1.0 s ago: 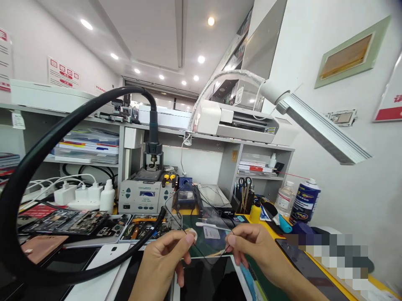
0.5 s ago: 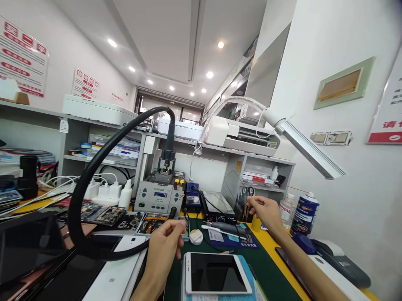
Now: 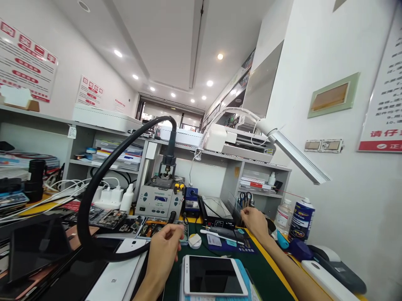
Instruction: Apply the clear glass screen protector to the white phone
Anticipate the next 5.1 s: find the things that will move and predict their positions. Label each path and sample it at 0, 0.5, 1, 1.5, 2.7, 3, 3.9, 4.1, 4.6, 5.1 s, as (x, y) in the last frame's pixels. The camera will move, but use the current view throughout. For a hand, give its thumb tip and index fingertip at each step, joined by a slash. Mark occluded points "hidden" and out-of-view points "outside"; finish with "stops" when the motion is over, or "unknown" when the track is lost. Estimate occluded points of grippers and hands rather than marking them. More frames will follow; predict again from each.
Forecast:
clear glass screen protector: hidden hidden hidden hidden hidden (216, 205) (226, 190) (223, 191) (224, 200) (218, 226)
left hand: (185, 223)/(183, 235) (187, 224)/(186, 236) (189, 226)/(187, 240) (190, 227)/(187, 242) (190, 227)/(188, 241) (190, 227)/(188, 241) (191, 230)/(191, 242) (194, 229)/(192, 241) (196, 227)/(194, 236) (185, 218)/(189, 217)
right hand: (240, 213)/(242, 211) (238, 218)/(240, 215) (237, 221)/(240, 218) (237, 221)/(240, 218) unknown

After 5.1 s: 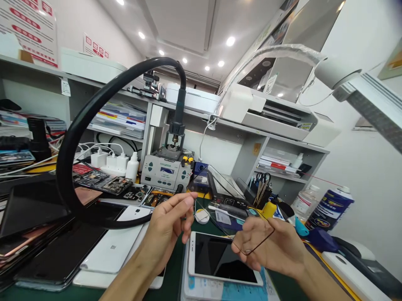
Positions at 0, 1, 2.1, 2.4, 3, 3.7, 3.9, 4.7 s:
clear glass screen protector: (234, 209) (220, 215) (226, 243) (223, 250) (224, 255) stops
left hand: (193, 196)/(197, 195) (194, 197)/(196, 203) (197, 205)/(198, 215) (194, 206)/(195, 214) (201, 212)/(200, 219) (194, 262)/(197, 222) (195, 270)/(200, 224) (200, 265)/(202, 226)
right hand: (266, 219)/(244, 232) (238, 232)/(237, 208) (257, 268)/(246, 230) (254, 275)/(242, 235) (252, 276)/(241, 238) (256, 282)/(240, 248) (257, 283)/(240, 250) (258, 287)/(240, 250)

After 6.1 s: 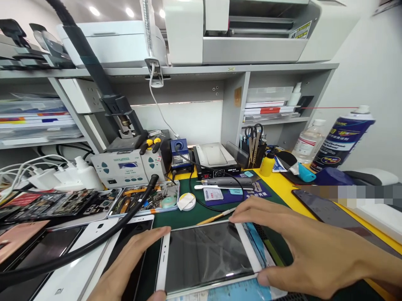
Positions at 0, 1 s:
left hand: (161, 261)/(175, 220) (162, 242)/(174, 223)

